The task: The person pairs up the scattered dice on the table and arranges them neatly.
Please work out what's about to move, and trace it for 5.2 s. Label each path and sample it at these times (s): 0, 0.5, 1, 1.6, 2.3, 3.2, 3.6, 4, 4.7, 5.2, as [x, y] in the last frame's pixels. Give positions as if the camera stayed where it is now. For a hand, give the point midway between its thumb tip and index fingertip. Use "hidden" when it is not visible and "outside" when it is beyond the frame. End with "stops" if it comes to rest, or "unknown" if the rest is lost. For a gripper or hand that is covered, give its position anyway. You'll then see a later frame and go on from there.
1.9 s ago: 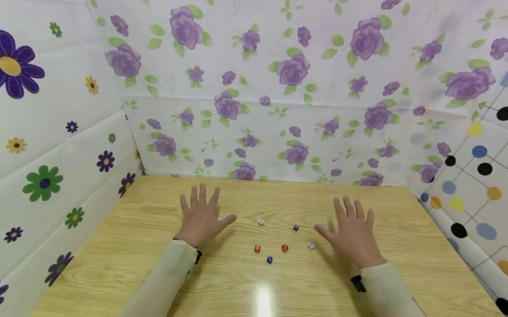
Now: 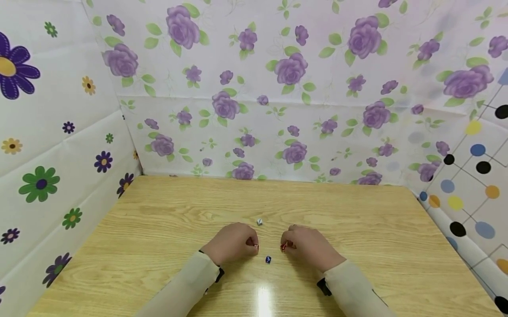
red die: [256, 247] [256, 248] [255, 245] [254, 226] [256, 233] [256, 238] [257, 245] [260, 255] [262, 275] [265, 279]
red die: [283, 247] [283, 248] [284, 246] [306, 236] [307, 238] [305, 243] [303, 251] [302, 258] [297, 275] [296, 280]
left hand: [253, 248] [254, 248] [252, 244] [253, 226] [254, 234] [255, 240] [255, 245] [257, 254] [259, 275] [262, 279]
right hand: [280, 246] [281, 247] [281, 244] [301, 236] [304, 239] [303, 242] [300, 249] [299, 257] [295, 271] [294, 276]

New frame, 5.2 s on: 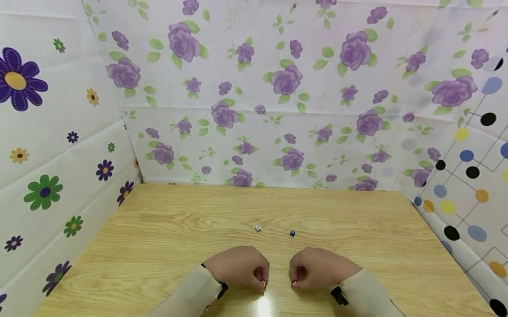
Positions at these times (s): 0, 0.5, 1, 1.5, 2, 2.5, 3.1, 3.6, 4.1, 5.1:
red die: [264, 284] [263, 285] [265, 286] [268, 291] [269, 291] [271, 292] stops
red die: [294, 284] [295, 285] [292, 288] [290, 293] [286, 293] [283, 292] stops
left hand: [261, 284] [260, 284] [262, 285] [264, 288] [266, 289] [266, 289] [271, 290] [269, 290] [267, 288] [255, 243]
right hand: [292, 280] [293, 281] [291, 286] [286, 291] [283, 291] [280, 291] [276, 293] [276, 293] [280, 288] [299, 240]

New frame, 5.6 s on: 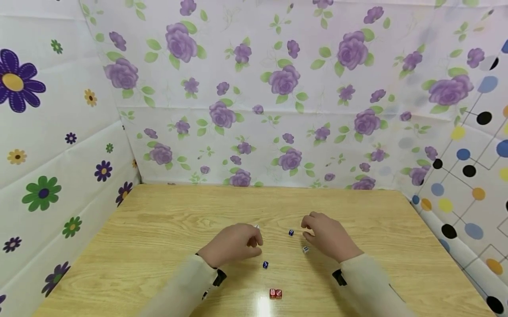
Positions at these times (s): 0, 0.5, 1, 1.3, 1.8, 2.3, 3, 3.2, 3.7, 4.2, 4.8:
blue die: [265, 264] [266, 263] [267, 262] [267, 262] [263, 249] [260, 237] [256, 234] [256, 235] [256, 237] [257, 240] [257, 245]
blue die: [291, 232] [290, 232] [290, 234] [289, 234] [295, 232] [300, 231] [301, 230] [300, 231] [299, 233] [297, 236] [295, 240]
left hand: [258, 246] [264, 262] [263, 261] [262, 262] [263, 255] [257, 237] [254, 234] [255, 233] [254, 235] [255, 239] [255, 245]
right hand: [299, 230] [287, 232] [287, 234] [286, 234] [290, 232] [295, 232] [296, 231] [295, 230] [294, 233] [293, 236] [290, 241]

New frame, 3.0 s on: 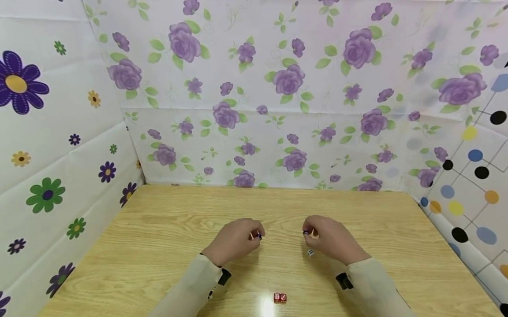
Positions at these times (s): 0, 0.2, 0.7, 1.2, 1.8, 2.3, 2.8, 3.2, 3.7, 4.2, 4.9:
blue die: [260, 237] [260, 238] [260, 239] [261, 243] [261, 248] [263, 253] [269, 255] [270, 255] [269, 254] [272, 255] [274, 255]
blue die: [306, 232] [305, 233] [303, 236] [302, 239] [299, 243] [293, 249] [293, 251] [292, 254] [294, 256] [290, 256] [289, 256]
left hand: [258, 236] [259, 235] [258, 237] [259, 242] [259, 248] [260, 252] [265, 252] [266, 253] [262, 252] [267, 254] [269, 253]
right hand: [300, 233] [300, 233] [298, 236] [298, 239] [295, 243] [290, 249] [289, 250] [289, 253] stops

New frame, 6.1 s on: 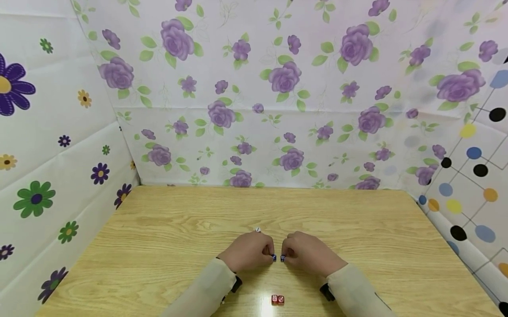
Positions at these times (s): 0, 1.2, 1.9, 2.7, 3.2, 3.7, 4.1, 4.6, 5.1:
left hand: [269, 257] [271, 257] [270, 257] [257, 239] [252, 229] [254, 227] [256, 230] stops
right hand: [281, 256] [279, 257] [280, 257] [293, 238] [299, 234] [305, 242] [304, 250] stops

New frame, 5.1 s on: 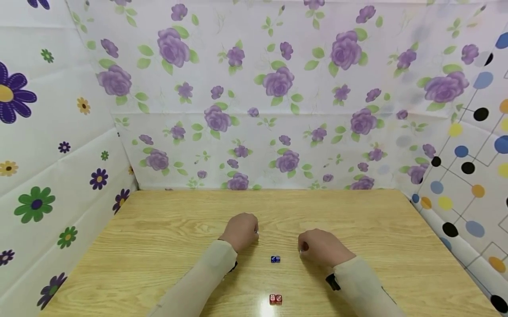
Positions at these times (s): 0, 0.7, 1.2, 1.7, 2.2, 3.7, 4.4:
white die: [257, 232] [258, 237] [260, 227] [260, 229] [263, 234] [267, 233] [269, 233]
white die: [300, 251] [296, 242] [293, 236] [291, 231] [284, 233] [283, 233] [279, 234]
left hand: [253, 235] [251, 236] [255, 230] [257, 231] [259, 235] [264, 234] [265, 234]
right hand: [298, 250] [295, 250] [289, 236] [287, 233] [281, 233] [282, 232] [277, 234]

